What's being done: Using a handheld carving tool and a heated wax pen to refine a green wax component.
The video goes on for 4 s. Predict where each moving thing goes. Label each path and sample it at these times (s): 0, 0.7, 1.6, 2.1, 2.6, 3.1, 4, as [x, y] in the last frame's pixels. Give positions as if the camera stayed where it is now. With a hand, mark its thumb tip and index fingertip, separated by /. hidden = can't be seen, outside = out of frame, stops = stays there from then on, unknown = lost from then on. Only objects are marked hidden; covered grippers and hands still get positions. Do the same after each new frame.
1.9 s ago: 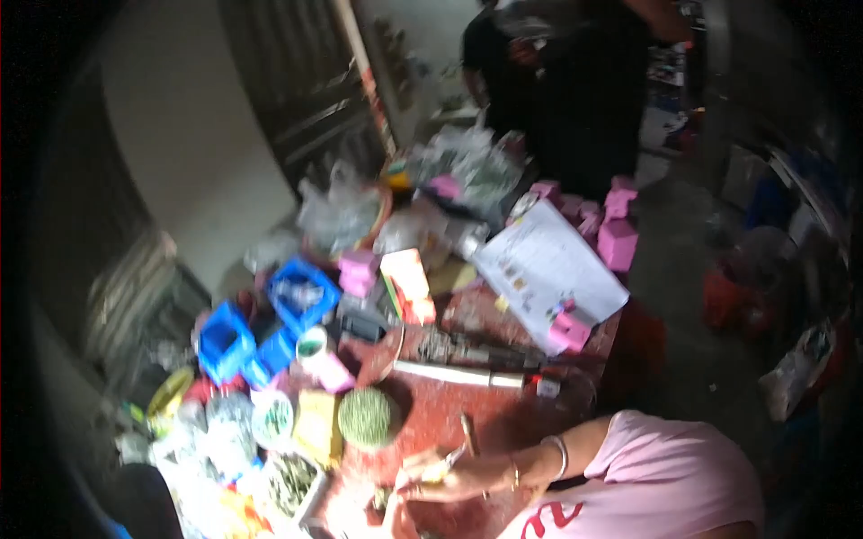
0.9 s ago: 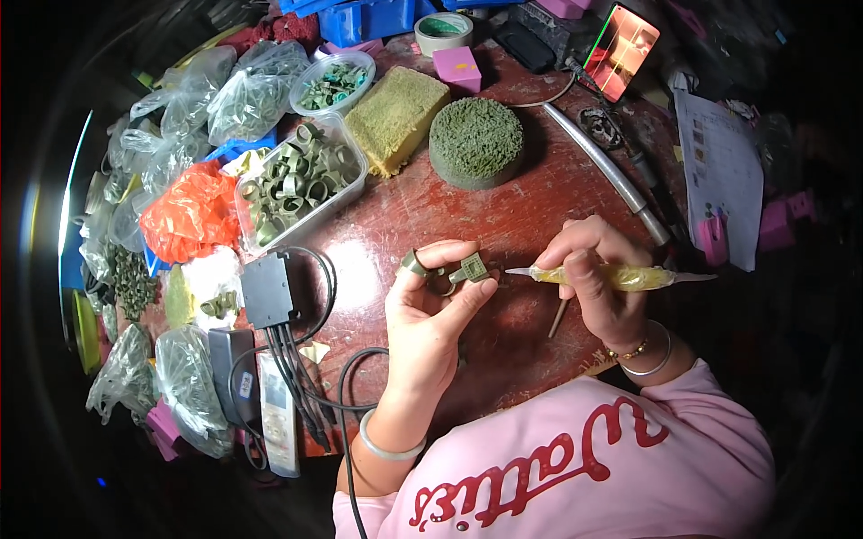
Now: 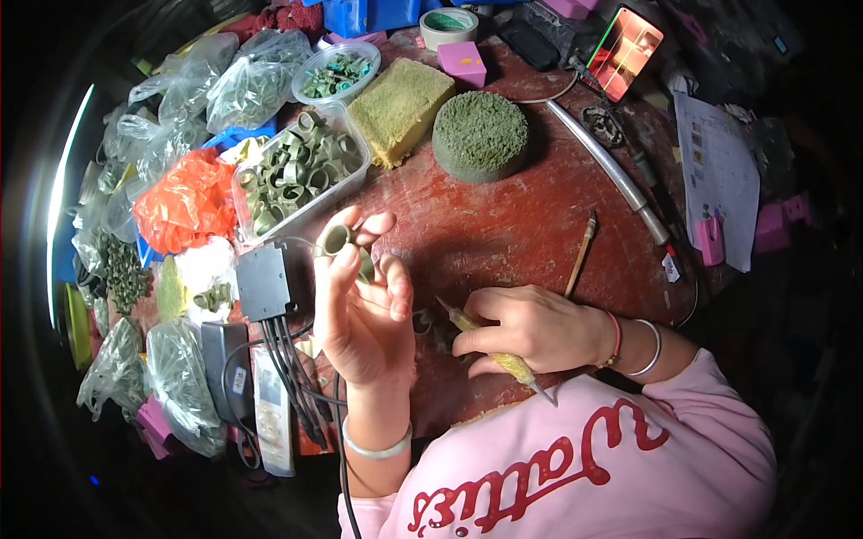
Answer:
yellow-handled carving tool: [499, 353] [552, 283] [567, 270] [566, 271] [566, 274] [544, 294] [523, 301]
bunch of green wax rings: [351, 253] [462, 274] [454, 274] [457, 272] [456, 275] [469, 261] [405, 268]
green wax ring with stem: [449, 340] [499, 260] [496, 256] [491, 254] [494, 258] [502, 259] hidden
left hand: [338, 251]/[353, 212] [499, 286]/[492, 250] [498, 282]/[480, 248] [484, 282]/[479, 239] [496, 285]/[487, 242] [517, 274]/[517, 225] [410, 271]/[404, 247]
right hand: [481, 370]/[470, 349] [512, 287]/[509, 268] [521, 258]/[529, 235] [521, 262]/[529, 239] [518, 261]/[532, 242] [510, 272]/[520, 250] [488, 291]/[500, 274]

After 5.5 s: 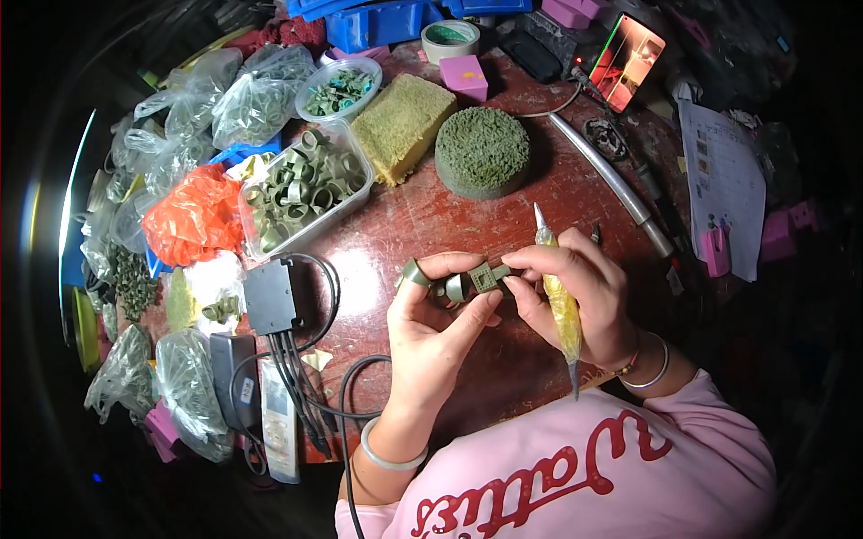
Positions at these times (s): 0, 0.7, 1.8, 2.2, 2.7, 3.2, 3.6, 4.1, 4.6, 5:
yellow-handled carving tool: [558, 299] [564, 302] [553, 306] [554, 302] [563, 291] [557, 300] [555, 298] [530, 297] [524, 306] [531, 313]
bunch of green wax rings: [449, 286] [454, 281] [444, 281] [452, 282] [453, 285] [455, 289] [455, 289] [398, 273] [425, 299] [452, 301]
left hand: [495, 298]/[473, 261] [488, 297]/[474, 246] [461, 297]/[447, 243] [465, 302]/[457, 243] [478, 305]/[456, 239] [493, 305]/[480, 256] [494, 304]/[478, 255] [402, 284]/[400, 234] [413, 277]/[420, 274] [425, 296]/[434, 260]
right hand: [518, 281]/[517, 255] [523, 292]/[527, 272] [513, 292]/[515, 272] [516, 293]/[517, 270] [515, 276]/[523, 253] [519, 288]/[521, 264] [518, 285]/[519, 264] [500, 296]/[505, 262] [507, 296]/[509, 278] [496, 308]/[512, 278]

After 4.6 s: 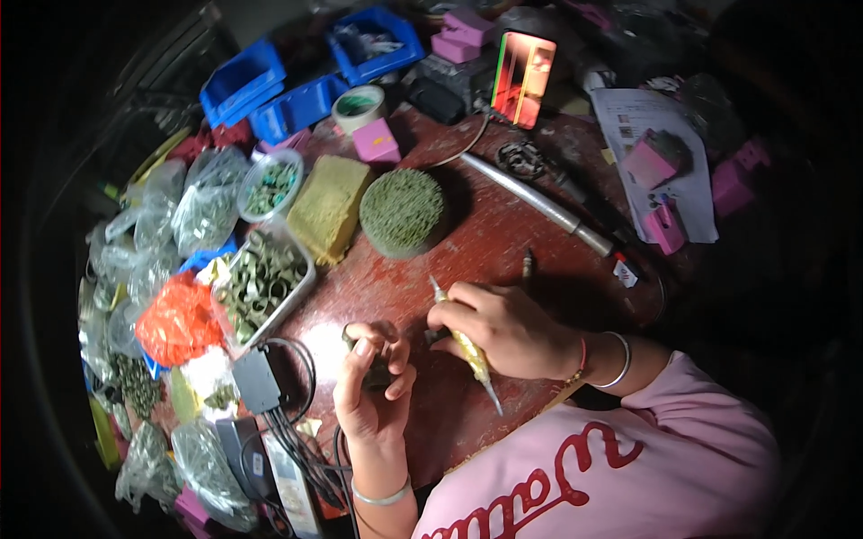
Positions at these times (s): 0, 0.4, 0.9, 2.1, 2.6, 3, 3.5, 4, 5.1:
yellow-handled carving tool: [467, 345] [464, 353] [477, 336] [494, 343] [498, 314] [497, 323] [502, 320] [516, 321] [551, 307]
black heated wax pen: [573, 191] [573, 191] [573, 191] [573, 191] [573, 191] [573, 191] [573, 191] [573, 191] [494, 303]
bunch of green wax rings: [374, 361] [395, 358] [374, 348] [395, 348] [395, 351] [395, 359] [397, 365] [396, 359] [399, 357]
left hand: [358, 346]/[365, 341] [375, 359]/[378, 324] [408, 345]/[380, 317] [401, 356]/[399, 315] [371, 341]/[389, 308] [363, 337]/[405, 317] [367, 343]/[408, 324] [371, 343]/[396, 313] [374, 341]/[408, 322]
right hand: [450, 339]/[445, 324] [432, 356]/[434, 329] [442, 341]/[426, 310] [451, 362]/[436, 338] [450, 337]/[440, 321] [454, 350]/[443, 338] [454, 349]/[451, 337] [456, 319]/[449, 300] [500, 315]/[513, 281]

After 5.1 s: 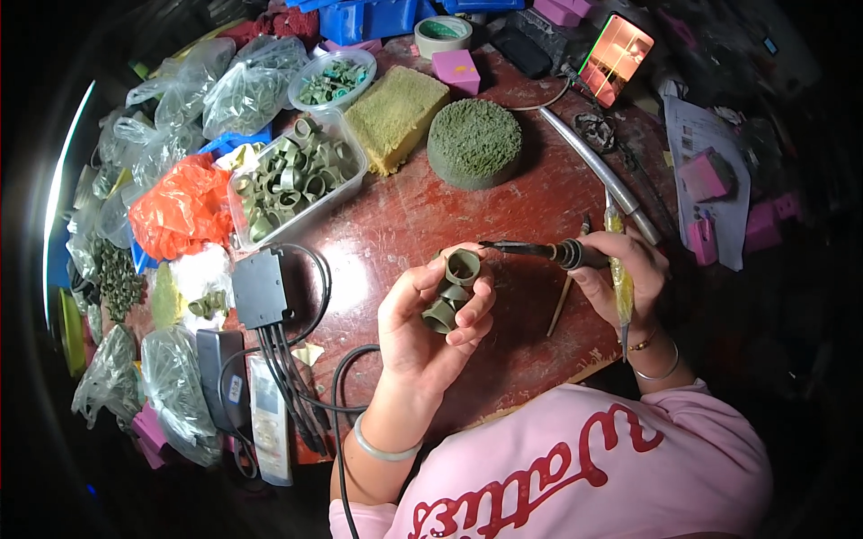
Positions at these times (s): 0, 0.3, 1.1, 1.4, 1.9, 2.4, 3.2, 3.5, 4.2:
yellow-handled carving tool: [619, 274] [612, 276] [606, 279] [605, 278] [606, 279] [608, 250] [607, 274] stops
black heated wax pen: [566, 253] [554, 262] [547, 262] [547, 262] [547, 262] [562, 200] [548, 257] stops
right hand: [568, 268]/[587, 238] [561, 276]/[580, 246] [553, 274]/[576, 253] [553, 275]/[576, 253] [554, 274]/[575, 254] [576, 224]/[590, 204] [551, 272]/[576, 249] stops

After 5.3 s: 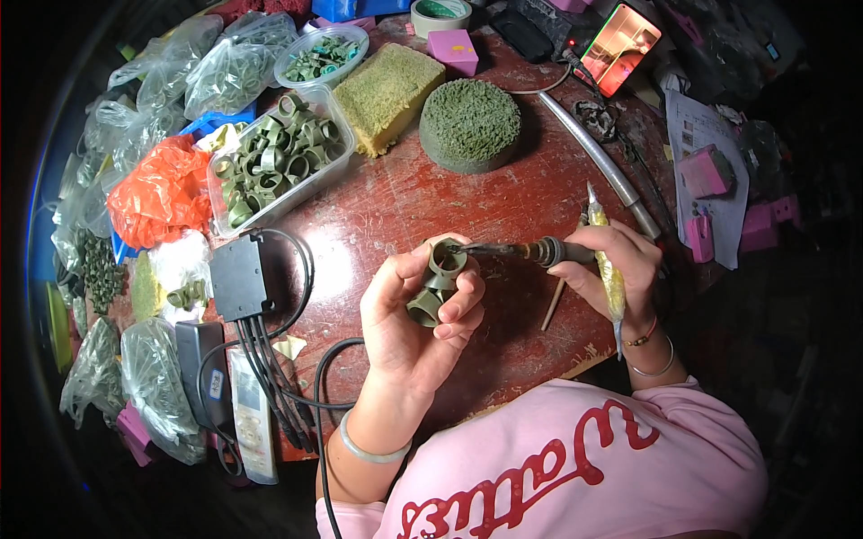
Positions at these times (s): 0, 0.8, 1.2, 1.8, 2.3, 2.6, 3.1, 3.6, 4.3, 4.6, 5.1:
yellow-handled carving tool: [607, 269] [608, 269] [609, 270] [608, 269] [616, 268] [643, 220] [626, 194] [651, 201] [600, 228] [602, 251] [600, 260]
black heated wax pen: [547, 251] [547, 251] [549, 251] [547, 249] [557, 247] [614, 173] [642, 175] [644, 152] stops
bunch of green wax rings: [438, 280] [438, 281] [440, 281] [439, 280] [440, 283] [426, 272] [420, 273] [422, 274] [459, 301] [459, 286] [460, 290]
left hand: [411, 251]/[454, 241] [411, 251]/[453, 241] [413, 252]/[454, 239] [411, 251]/[454, 240] [413, 254]/[459, 247] [406, 243]/[446, 231] [402, 248]/[429, 247] [399, 249]/[424, 246] [431, 277]/[479, 258] [436, 258]/[476, 256] [438, 256]/[479, 263]
right hand: [548, 266]/[575, 245] [547, 265]/[575, 244] [550, 265]/[578, 244] [549, 265]/[576, 242] [557, 260]/[584, 238] [611, 190]/[632, 181] [620, 178]/[632, 177] [625, 181]/[633, 171] [539, 254]/[541, 244] [541, 266]/[544, 241] [533, 277]/[537, 257]

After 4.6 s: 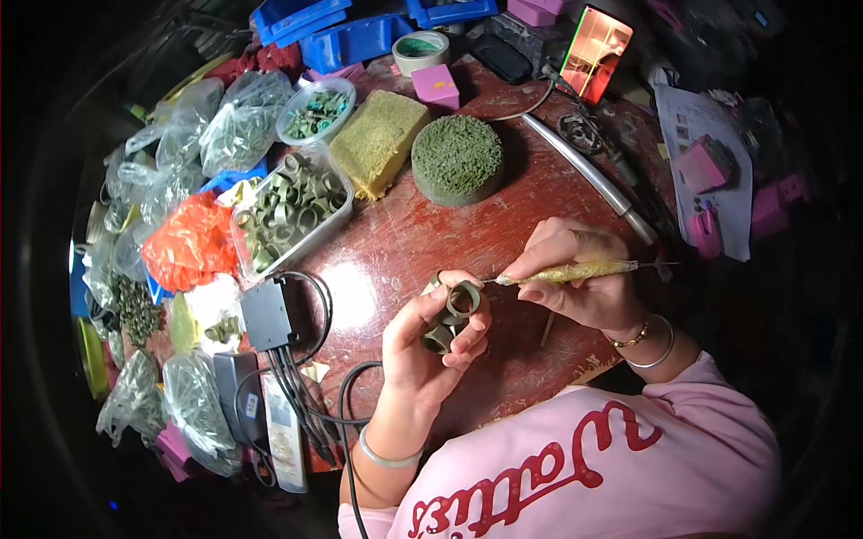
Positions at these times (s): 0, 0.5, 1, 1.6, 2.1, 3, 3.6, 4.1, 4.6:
yellow-handled carving tool: [577, 271] [575, 279] [579, 257] [579, 263] [583, 239] [573, 272] [575, 286] [580, 280] [555, 288]
left hand: [430, 289]/[467, 284] [430, 288]/[468, 291] [454, 294]/[474, 276] [479, 307]/[456, 270] [483, 304]/[457, 266] [479, 309]/[467, 275] [478, 306]/[461, 276] [479, 310]/[458, 275] [489, 311]/[468, 278]
right hand: [520, 291]/[520, 268] [514, 301]/[512, 283] [521, 272]/[523, 253] [522, 280]/[520, 261] [522, 263]/[528, 257] [526, 290]/[512, 264] [510, 299]/[509, 283] [516, 292]/[512, 272] [508, 292]/[498, 270]

